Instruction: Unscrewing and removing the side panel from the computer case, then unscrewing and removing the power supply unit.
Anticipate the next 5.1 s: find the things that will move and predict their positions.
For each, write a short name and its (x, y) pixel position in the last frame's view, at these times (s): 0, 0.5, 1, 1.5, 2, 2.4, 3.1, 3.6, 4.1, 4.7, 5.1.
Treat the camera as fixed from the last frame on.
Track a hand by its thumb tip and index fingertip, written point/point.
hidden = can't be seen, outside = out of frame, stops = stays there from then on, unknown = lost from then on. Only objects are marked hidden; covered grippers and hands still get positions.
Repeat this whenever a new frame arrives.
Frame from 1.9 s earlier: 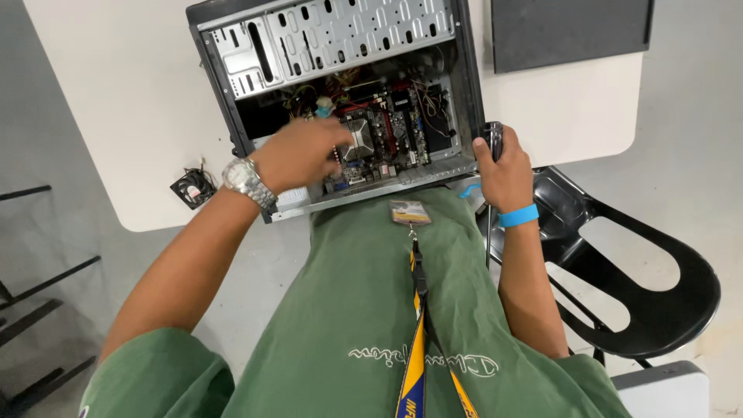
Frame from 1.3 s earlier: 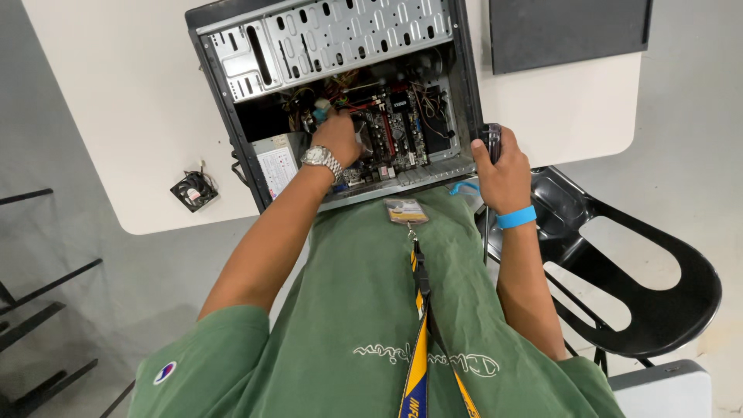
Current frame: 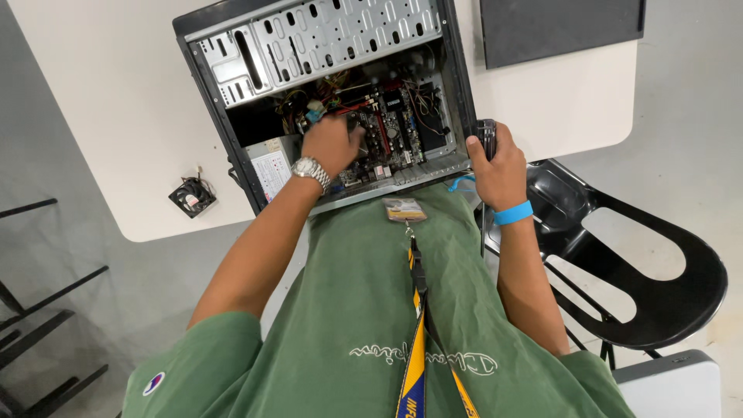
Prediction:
long black-handled screwdriver: (485, 156) (487, 157) (486, 156) (487, 149) (485, 149) (488, 148) (488, 148) (491, 154) (488, 153) (489, 160) (501, 135)
square metal CPU heatsink: (352, 138) (352, 138) (352, 138) (352, 138) (352, 138) (352, 138) (350, 139) (175, 142) (180, 146) stops
thin metal heatsink clip: hidden hidden (352, 137) (205, 175) (222, 144) hidden hidden hidden hidden hidden hidden
left hand: (365, 139)/(345, 147) (352, 121)/(347, 126) (346, 131)/(344, 150) (212, 172)/(208, 181) (232, 126)/(220, 137) (364, 135)/(327, 117) (359, 165)/(327, 133) (185, 134)/(141, 140) (334, 137)/(336, 132) (410, 137)/(401, 139) (410, 142)/(409, 152)
right hand: (478, 141)/(485, 134) (478, 145)/(488, 137) (477, 140)/(485, 133) (476, 140)/(480, 139) (473, 142)/(476, 140) (470, 139)/(486, 133) (478, 143)/(483, 144) (481, 147)/(484, 142) (481, 138)/(482, 133) (480, 145)/(483, 138) (489, 124)/(488, 123)

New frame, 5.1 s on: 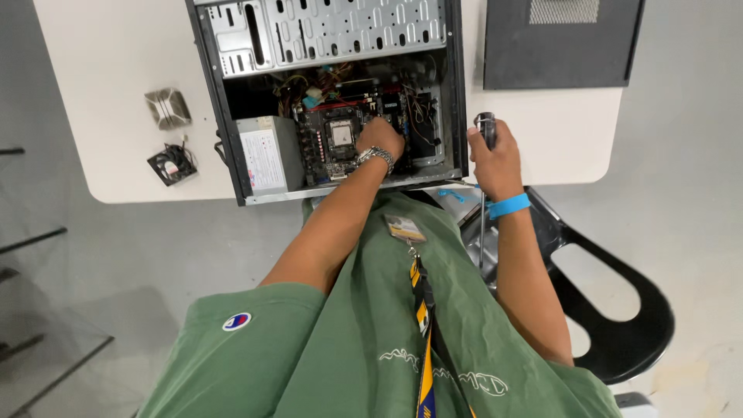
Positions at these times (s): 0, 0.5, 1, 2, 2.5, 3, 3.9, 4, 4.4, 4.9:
long black-handled screwdriver: (485, 146) (477, 137) (477, 137) (478, 136) (477, 137) (526, 165) (474, 249) (453, 252) (313, 279) (299, 274)
left hand: (399, 142)/(396, 151) (393, 154)/(389, 160) (399, 165)/(386, 142) (381, 161)/(384, 132) (385, 138)/(395, 133) (206, 154)/(200, 150) (170, 163)/(172, 161) (188, 187)/(189, 180) (276, 241)/(284, 217) (289, 239)/(286, 211)
right hand: (475, 133)/(475, 133) (465, 131)/(466, 135) (467, 127)/(468, 127) (467, 125)/(469, 127) (464, 127)/(467, 131) (530, 129)/(539, 110) (502, 286)/(516, 278) (449, 291)/(459, 268) (316, 294)/(308, 287) (299, 282)/(294, 272)

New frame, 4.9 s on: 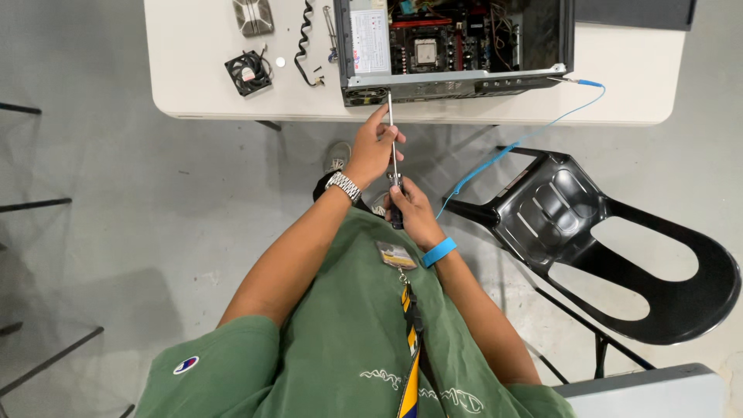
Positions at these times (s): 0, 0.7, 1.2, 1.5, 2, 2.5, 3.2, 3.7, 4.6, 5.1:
long black-handled screwdriver: (395, 179) (406, 177) (408, 177) (402, 182) (396, 178) (399, 172) (383, 175) (391, 173) (383, 190) (381, 200)
left hand: (395, 130)/(390, 106) (398, 132)/(389, 110) (403, 132)/(391, 108) (366, 72)/(365, 36) (360, 85)/(362, 51) (415, 163)/(393, 155) (395, 157)/(396, 152) (392, 154)/(399, 149) (332, 96)/(361, 101) (317, 116)/(322, 104)
right hand: (392, 189)/(384, 183) (407, 189)/(400, 180) (415, 188)/(404, 179) (412, 193)/(386, 188) (403, 192)/(385, 204) (385, 200)/(414, 186) (375, 213)/(378, 200) (392, 205)/(385, 192) (391, 216)/(387, 198) (387, 216)/(385, 202)

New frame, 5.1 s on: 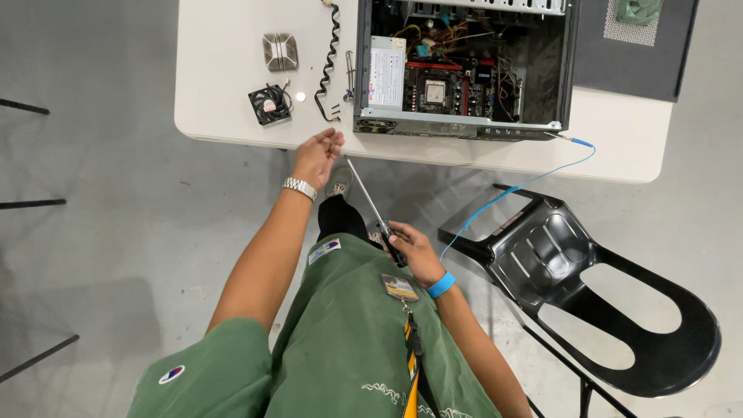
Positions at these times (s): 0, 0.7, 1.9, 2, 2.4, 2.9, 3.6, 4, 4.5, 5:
long black-handled screwdriver: (383, 225) (382, 211) (365, 205) (363, 203) (359, 186) (346, 179) (375, 176) (360, 174) stops
left hand: (331, 140)/(337, 130) (337, 125)/(343, 130) (372, 191)/(365, 187) (371, 184)/(368, 180) (366, 169)/(371, 169) (335, 103)/(331, 93) (363, 95)/(357, 107) (366, 146)/(374, 152) (367, 154)/(376, 150) (371, 148)/(372, 145)
right hand: (388, 242)/(387, 227) (389, 232)/(389, 217) (355, 231)/(372, 218) (360, 220)/(361, 216) (349, 226)/(352, 226) (343, 215)/(335, 212) (362, 208)/(386, 212) (360, 206)/(349, 194) (354, 206)/(356, 193) (348, 208)/(364, 190)

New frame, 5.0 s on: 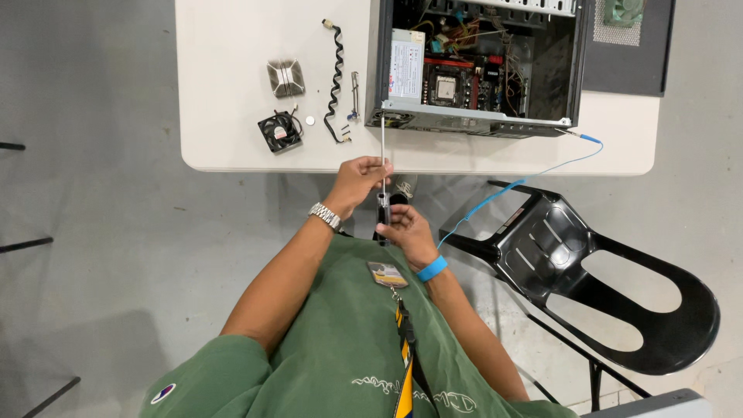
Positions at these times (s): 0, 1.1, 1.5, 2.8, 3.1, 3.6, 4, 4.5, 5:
long black-handled screwdriver: (383, 195) (388, 195) (398, 192) (410, 212) (405, 197) (392, 193) (387, 187) stops
small silver screw: hidden hidden (384, 116) (343, 130) (317, 145) (322, 139) stops
left hand: (394, 171)/(391, 166) (387, 166)/(400, 161) (392, 108)/(395, 114) (354, 132)/(361, 138) (323, 145)/(325, 151) (328, 150)/(327, 150) (390, 176)/(376, 148) stops
right hand: (373, 231)/(385, 210) (386, 220)/(383, 211) (384, 214)/(409, 206) (400, 231)/(420, 225) (410, 209)/(406, 212) (395, 204)/(391, 203) (394, 203)/(389, 205) (393, 206)/(386, 208) (392, 206)/(385, 210)

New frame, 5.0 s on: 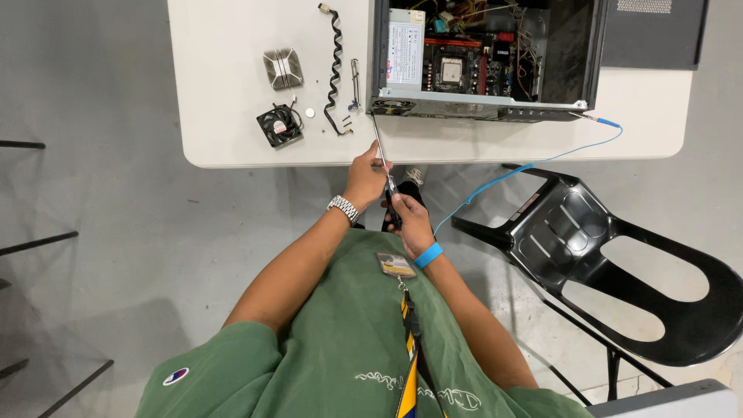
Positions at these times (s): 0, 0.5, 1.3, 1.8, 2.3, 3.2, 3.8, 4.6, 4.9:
long black-handled screwdriver: (389, 181) (384, 181) (384, 182) (382, 182) (372, 182) (359, 177) (348, 165) (352, 168) (346, 166)
left hand: (390, 172)/(378, 144) (385, 173)/(376, 143) (384, 173)/(376, 144) (382, 175)/(376, 145) (384, 170)/(374, 176) (374, 186)/(365, 197) (363, 163)/(357, 183) (368, 174)/(355, 175) (334, 168)/(350, 176)
right hand: (395, 200)/(388, 203) (385, 202)/(382, 204) (383, 202)/(382, 204) (383, 202)/(381, 204) (363, 199)/(373, 194) (410, 161)/(414, 147) (411, 100)/(443, 92) (425, 106)/(444, 95) (426, 108)/(444, 92)

